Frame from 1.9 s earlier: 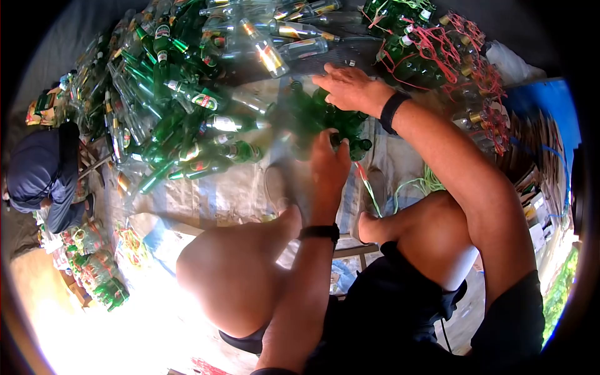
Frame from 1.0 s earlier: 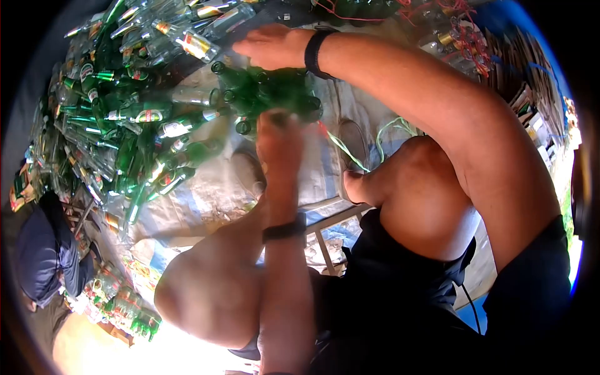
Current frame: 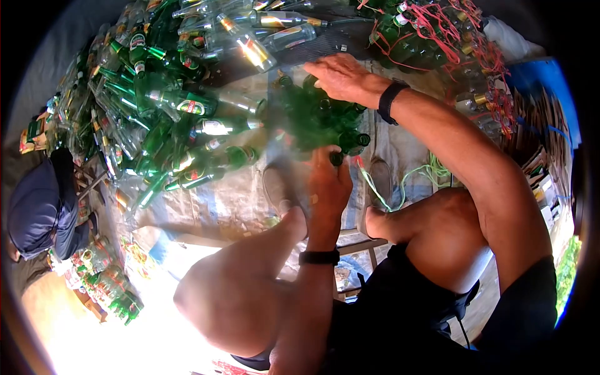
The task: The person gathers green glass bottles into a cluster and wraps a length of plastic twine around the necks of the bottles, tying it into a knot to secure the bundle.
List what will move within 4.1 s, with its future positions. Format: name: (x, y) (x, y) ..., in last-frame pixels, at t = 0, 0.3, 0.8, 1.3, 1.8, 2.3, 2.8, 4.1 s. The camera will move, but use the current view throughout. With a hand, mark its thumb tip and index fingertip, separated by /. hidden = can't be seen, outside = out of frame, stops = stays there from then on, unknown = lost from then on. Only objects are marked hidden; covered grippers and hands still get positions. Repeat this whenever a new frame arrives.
green glass bottle with label: (238, 157) (238, 157) (238, 157) (238, 157) (238, 157) (238, 157) (238, 157) (233, 122)
right hand: (318, 82)/(312, 68) (317, 79)/(311, 65) (313, 75)/(315, 58) (323, 110)/(330, 98) (323, 105)/(324, 92) (323, 104)/(322, 90) (275, 115)/(271, 98) (197, 115)/(237, 91)

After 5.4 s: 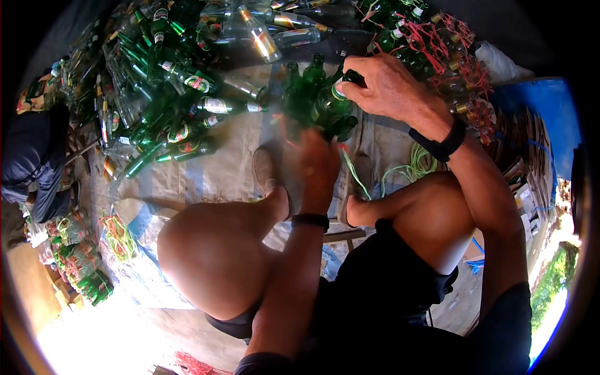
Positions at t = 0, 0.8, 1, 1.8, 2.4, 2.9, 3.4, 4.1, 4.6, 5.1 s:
green glass bottle with label: (333, 99) (324, 116) stops
light green plastic twine: (390, 172) (390, 172) (390, 172) (390, 172) (390, 172) (367, 159) (361, 153) (369, 131) (355, 114) (346, 112)
left hand: (333, 135)/(320, 130) (334, 136)/(322, 129) (336, 139)/(323, 130) (339, 137)/(325, 127) (334, 137)/(322, 128) (328, 145)/(318, 137) (352, 151)/(337, 128) (359, 133)/(343, 113) (351, 130)/(343, 113) (351, 128)/(341, 112)
right hand: (344, 81)/(362, 77) (326, 109)/(336, 102) (324, 109)/(332, 103) (337, 97)/(348, 96) (350, 171)/(351, 160) (353, 160)/(357, 164) (364, 150)/(365, 151) (366, 137)/(366, 137) (359, 127)/(363, 126) (347, 115)/(355, 114)

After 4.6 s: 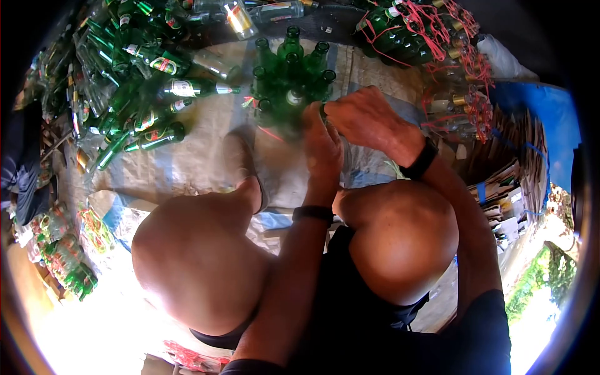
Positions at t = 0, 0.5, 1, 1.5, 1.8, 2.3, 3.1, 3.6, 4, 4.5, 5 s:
light green plastic twine: (324, 112) (299, 104) (310, 93) (341, 106) (351, 115) (368, 152) (363, 214) (378, 192) (375, 166) (318, 91) (196, 36)
left hand: (330, 118)/(321, 98) (330, 115)/(318, 96) (328, 117)/(320, 98) (331, 115)/(324, 101) (332, 113)/(323, 101) (326, 124)/(312, 102) (330, 143)/(334, 129) (316, 137)/(324, 133) (301, 135)/(314, 134) (290, 135)/(304, 132) (276, 137)/(293, 140)
right hand: (338, 116)/(343, 116) (325, 101)/(335, 101) (333, 94)/(343, 96) (344, 115)/(343, 116) (344, 128)/(344, 125) (347, 138)/(348, 139) (348, 144)/(347, 142) (385, 123)/(386, 119) (407, 94)/(416, 96) (387, 40)/(406, 45) (312, 16)/(328, 25)

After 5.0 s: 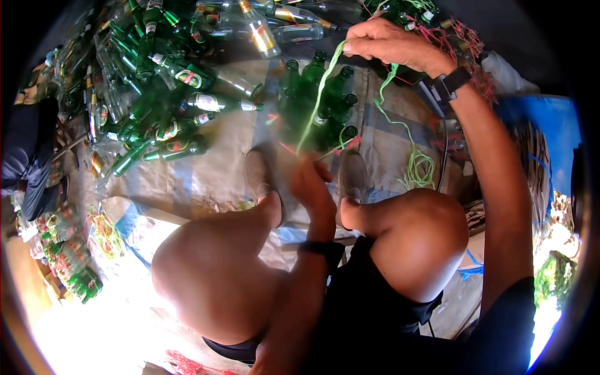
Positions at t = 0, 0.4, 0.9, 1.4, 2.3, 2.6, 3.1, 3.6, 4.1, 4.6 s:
light green plastic twine: (327, 73) (293, 70) (280, 69) (285, 72) (286, 82) (285, 84) (283, 90) (286, 91) stops
left hand: (304, 155)/(320, 158) (290, 151)/(307, 153) (286, 145)/(302, 147) (287, 142)/(303, 144) (289, 134)/(303, 140) (288, 135)/(302, 139) (310, 152)/(313, 149) (356, 138)/(340, 122) stops
right hand: (345, 45)/(357, 54) (300, 47)/(312, 52) (286, 50)/(300, 51) (300, 53)/(314, 53) (339, 56)/(336, 58) (354, 66)/(350, 69) (357, 72)/(355, 70) (358, 79)/(361, 80) (361, 85)/(362, 85) (367, 98)/(366, 95)

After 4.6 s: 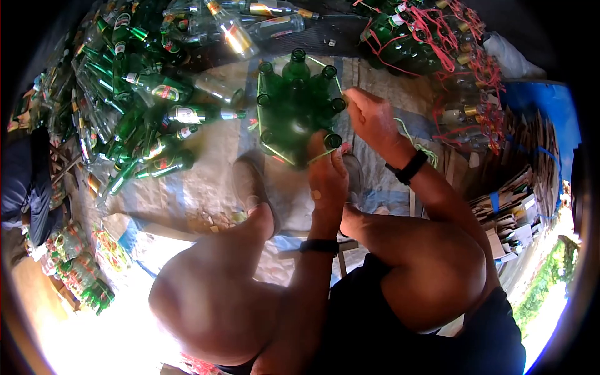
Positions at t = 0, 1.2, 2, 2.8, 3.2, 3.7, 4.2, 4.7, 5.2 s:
light green plastic twine: (259, 103) (259, 113) (260, 119) (261, 117) (260, 119) (259, 118) (260, 117) (260, 118) (281, 154)
left hand: (338, 144)/(325, 128) (340, 143)/(327, 130) (340, 150)/(335, 142) (337, 154)/(335, 155) (336, 146)/(331, 144) (336, 144)/(324, 132) (338, 143)/(326, 133) (336, 144)/(330, 134) (343, 146)/(334, 135)
right hand: (351, 98)/(350, 96) (351, 161)/(347, 161) (339, 162)/(336, 160) (330, 152)/(332, 155) (327, 134)/(328, 134) (325, 130)/(326, 123) (323, 127)/(336, 120) (334, 128)/(342, 125) (349, 142)/(356, 144)

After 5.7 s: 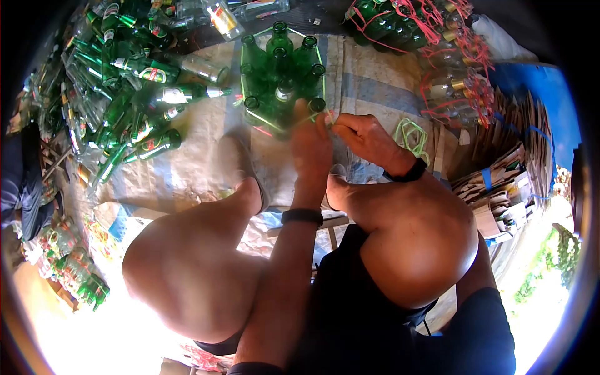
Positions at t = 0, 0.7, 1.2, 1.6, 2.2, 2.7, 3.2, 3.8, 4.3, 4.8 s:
light green plastic twine: (264, 121) (303, 124) (339, 175) (336, 173) (303, 121) (301, 121) (291, 126) (293, 119) (297, 108) (301, 100)
left hand: (324, 115)/(315, 101) (321, 122)/(330, 122) (311, 122)/(317, 123) (312, 121)/(313, 121) (311, 123)/(310, 127) (300, 126)/(300, 126) (294, 125)/(297, 131) (291, 125)/(299, 132) (296, 121)/(305, 127) (303, 122)/(309, 129)
right hand: (338, 125)/(341, 124) (337, 162)/(346, 171) (376, 206)/(385, 185) (414, 184)/(415, 194) (402, 147)/(400, 141) (310, 106)/(302, 108) (312, 112)/(307, 114) (298, 111)/(292, 108) (298, 91)/(297, 88) (301, 72)/(302, 67)

